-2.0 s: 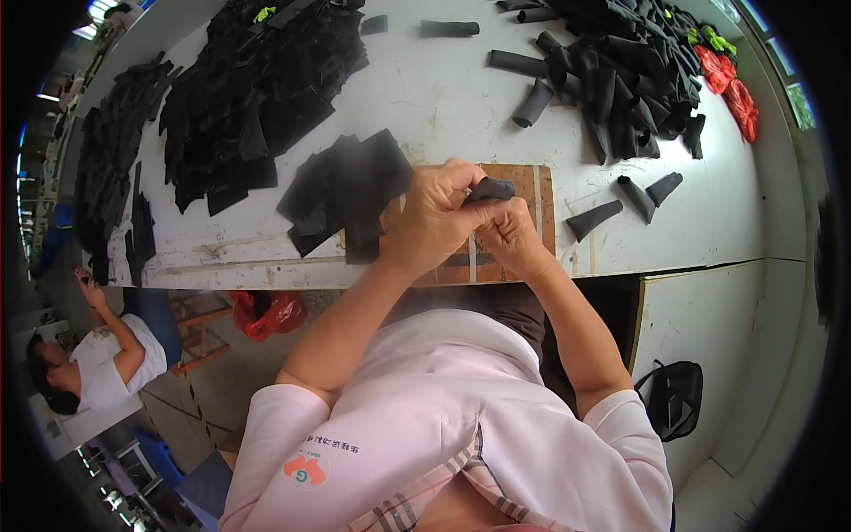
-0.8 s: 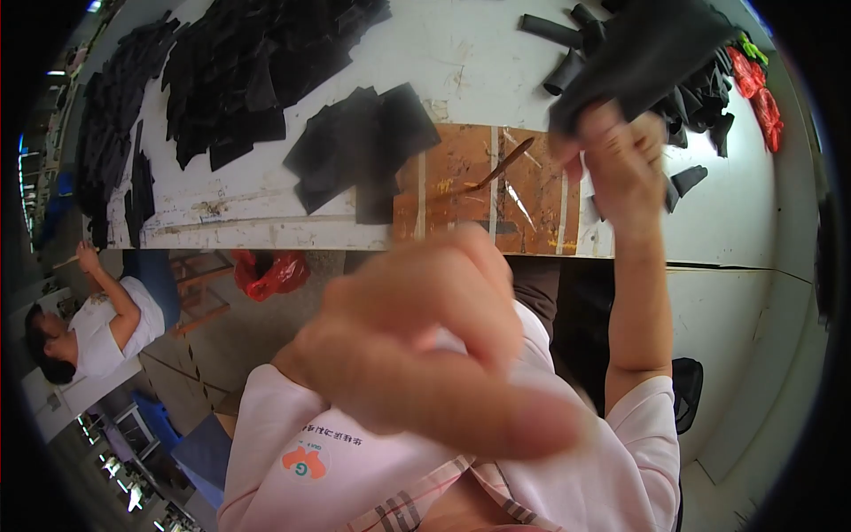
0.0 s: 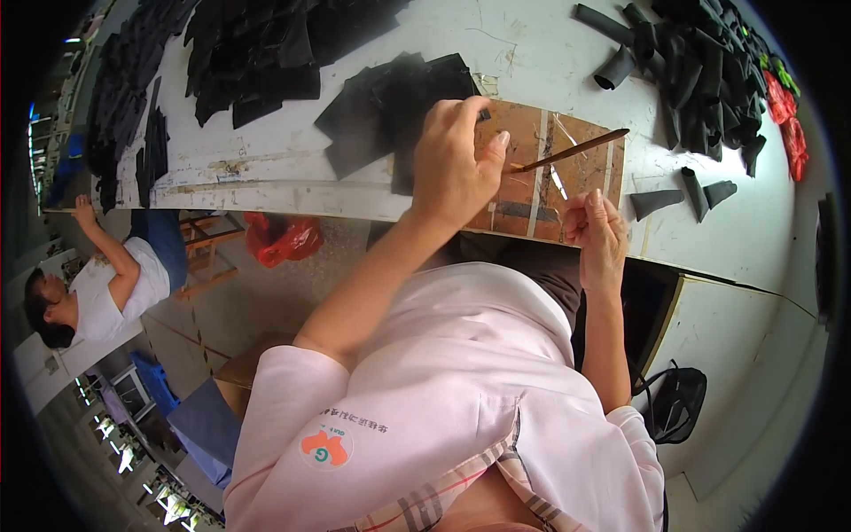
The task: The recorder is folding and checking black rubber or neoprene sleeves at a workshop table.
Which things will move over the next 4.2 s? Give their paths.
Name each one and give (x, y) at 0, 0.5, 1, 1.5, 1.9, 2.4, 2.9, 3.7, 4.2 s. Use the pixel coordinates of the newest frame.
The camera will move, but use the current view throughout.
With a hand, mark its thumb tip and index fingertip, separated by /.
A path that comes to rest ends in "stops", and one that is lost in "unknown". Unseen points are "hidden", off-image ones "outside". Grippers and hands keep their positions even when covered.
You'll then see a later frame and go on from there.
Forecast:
black rubber sleeve: hidden (515, 162) (515, 181) (519, 173) (478, 149) (488, 137) (502, 160) (573, 188) (574, 145)
left hand: (498, 142)/(492, 113) (468, 186)/(486, 181) (455, 200)/(461, 180) (470, 193)/(479, 188) (464, 191)/(462, 182) (479, 193)/(476, 167) (495, 190)/(503, 169) (566, 176)/(572, 157) (546, 113)/(567, 103)
right hand: (601, 190)/(572, 208) (545, 182)/(515, 209) (506, 177)/(492, 178) (505, 169)/(493, 184) (513, 206)/(533, 194) (508, 195)/(513, 185) (530, 182)/(527, 194) (595, 166)/(601, 185) (601, 112)/(583, 145)

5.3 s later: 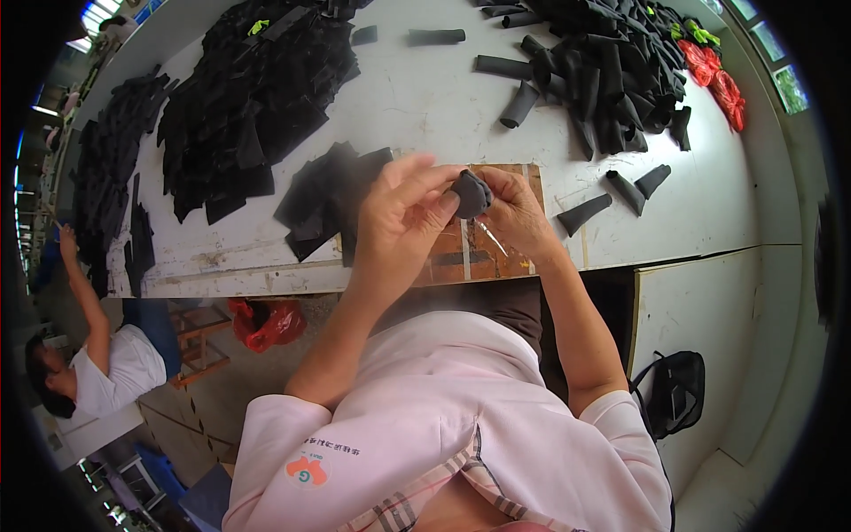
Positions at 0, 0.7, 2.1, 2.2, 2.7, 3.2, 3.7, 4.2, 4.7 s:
black rubber sleeve: (468, 194) (472, 172) hidden hidden hidden hidden (511, 62) stops
black rubber sleeve: hidden hidden (433, 232) (436, 231) (432, 236) (403, 218) (415, 223) (448, 242) (456, 185)
left hand: (451, 196)/(455, 169) (488, 194)/(484, 184) (412, 229)/(418, 227) (411, 258)/(412, 246) (399, 258)/(402, 252) (404, 251)/(398, 243) (395, 247)/(394, 223) (433, 240)/(430, 233) (424, 178)/(446, 159)
right hand: (463, 187)/(464, 203) (471, 216)/(469, 209) (458, 219)/(435, 248) (436, 226)/(421, 234) (425, 259)/(434, 259) (425, 249)/(424, 241) (426, 238)/(426, 248) (451, 238)/(459, 243) (473, 168)/(474, 198)

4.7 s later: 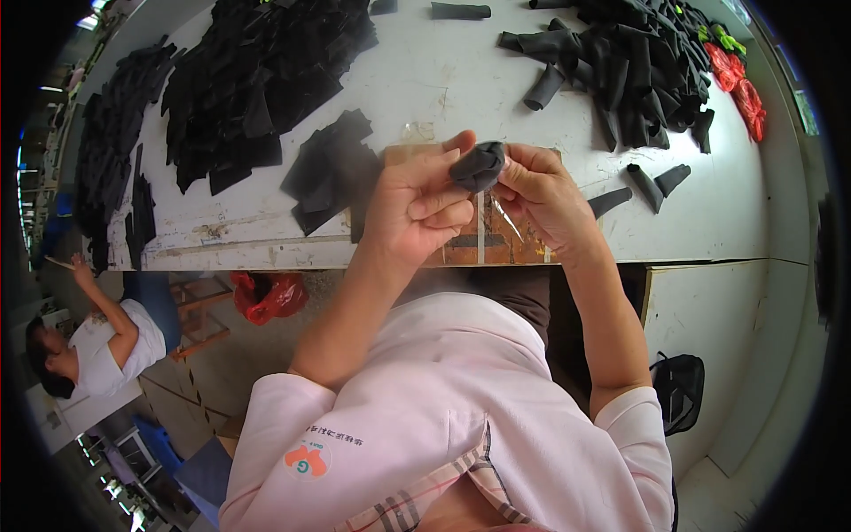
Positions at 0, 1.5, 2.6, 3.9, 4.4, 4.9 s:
black rubber sleeve: (477, 166) (493, 169) (606, 108) stops
black rubber sleeve: hidden hidden hidden (451, 255) (470, 213) (454, 201)
left hand: (448, 156)/(472, 138) (509, 180)/(508, 173) (366, 187)/(358, 194) (387, 206)/(416, 208) (449, 240)/(447, 233) (447, 240)/(448, 214)
right hand: (501, 150)/(499, 182) (478, 201)/(481, 203) (434, 224)/(446, 242) (461, 242)/(467, 242) (454, 244)/(469, 227) (465, 236)/(466, 238)

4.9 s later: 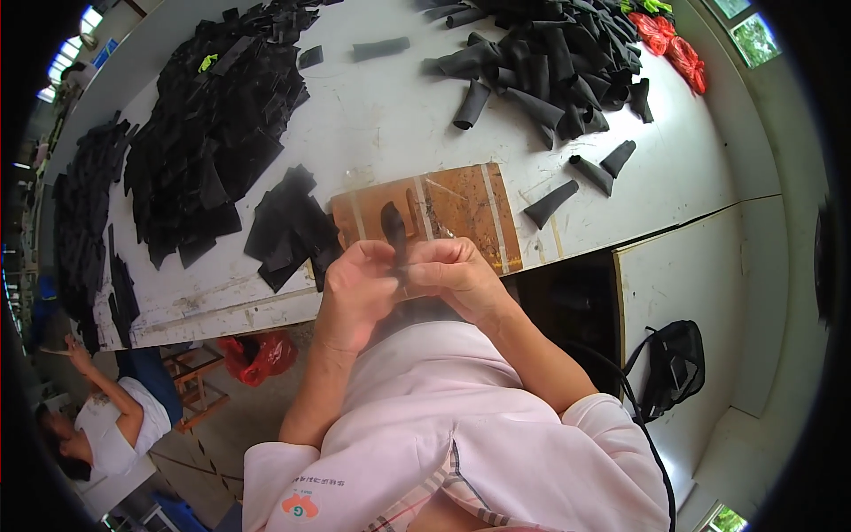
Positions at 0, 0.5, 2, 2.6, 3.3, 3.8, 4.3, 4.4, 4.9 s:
black rubber sleeve: (395, 239) (412, 299) (416, 222) (433, 198) (463, 109) hidden hidden hidden hidden
left hand: (395, 277)/(391, 253) (401, 301)/(415, 248) (396, 214)/(395, 197) (441, 207)/(430, 197) (347, 218)/(340, 209) (306, 222)/(301, 232) (328, 239)/(318, 229) (321, 233)/(316, 227) (391, 288)/(393, 276)
right hand: (412, 269)/(414, 271) (427, 260)/(419, 263) (422, 222)/(425, 198) (423, 231)/(426, 229) (463, 155)/(449, 186) (411, 248)/(415, 271) (400, 263)/(412, 285) (399, 267)/(413, 284) (407, 294)/(416, 278)

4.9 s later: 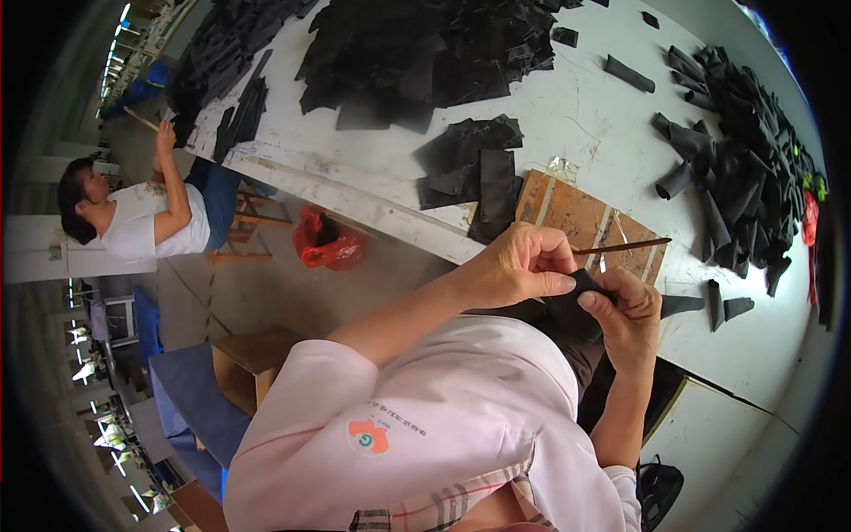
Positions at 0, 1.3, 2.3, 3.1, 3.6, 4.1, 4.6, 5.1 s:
black rubber sleeve: (577, 306) hidden (605, 270) (579, 271) (589, 261) (608, 277) (619, 237) (621, 237)
left hand: (567, 286)/(572, 277) (585, 260)/(585, 258) (580, 263)/(580, 261) (576, 262)/(576, 246) (566, 258)/(577, 242) (595, 274)/(609, 259) (599, 213)/(627, 215) (615, 241)/(619, 213)
right hand: (577, 300)/(589, 292) (600, 268)/(603, 263) (603, 264)/(606, 270) (594, 272)/(597, 267) (600, 268)/(593, 281) (633, 279)/(627, 283) (646, 224)/(629, 246) (632, 228)/(617, 240)

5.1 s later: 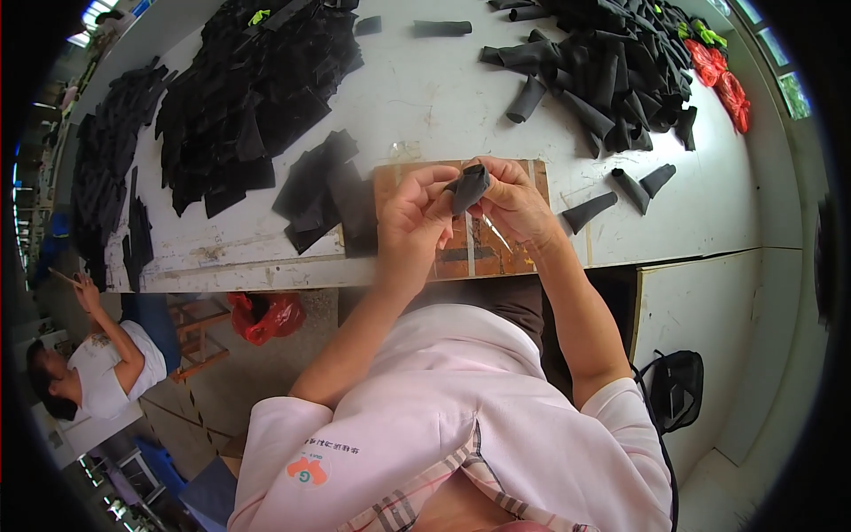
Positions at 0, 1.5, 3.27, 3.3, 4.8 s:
black rubber sleeve: (468, 189) (480, 173) (488, 185) (487, 186) (464, 183)
left hand: (459, 197)/(455, 168) (496, 192)/(490, 187) (501, 194)/(492, 191) (502, 197)/(493, 192) (418, 152)/(437, 164)
right hand: (475, 174)/(471, 192) (465, 208)/(469, 209) (467, 211)/(474, 215) (466, 211)/(473, 215) (465, 205)/(467, 207)

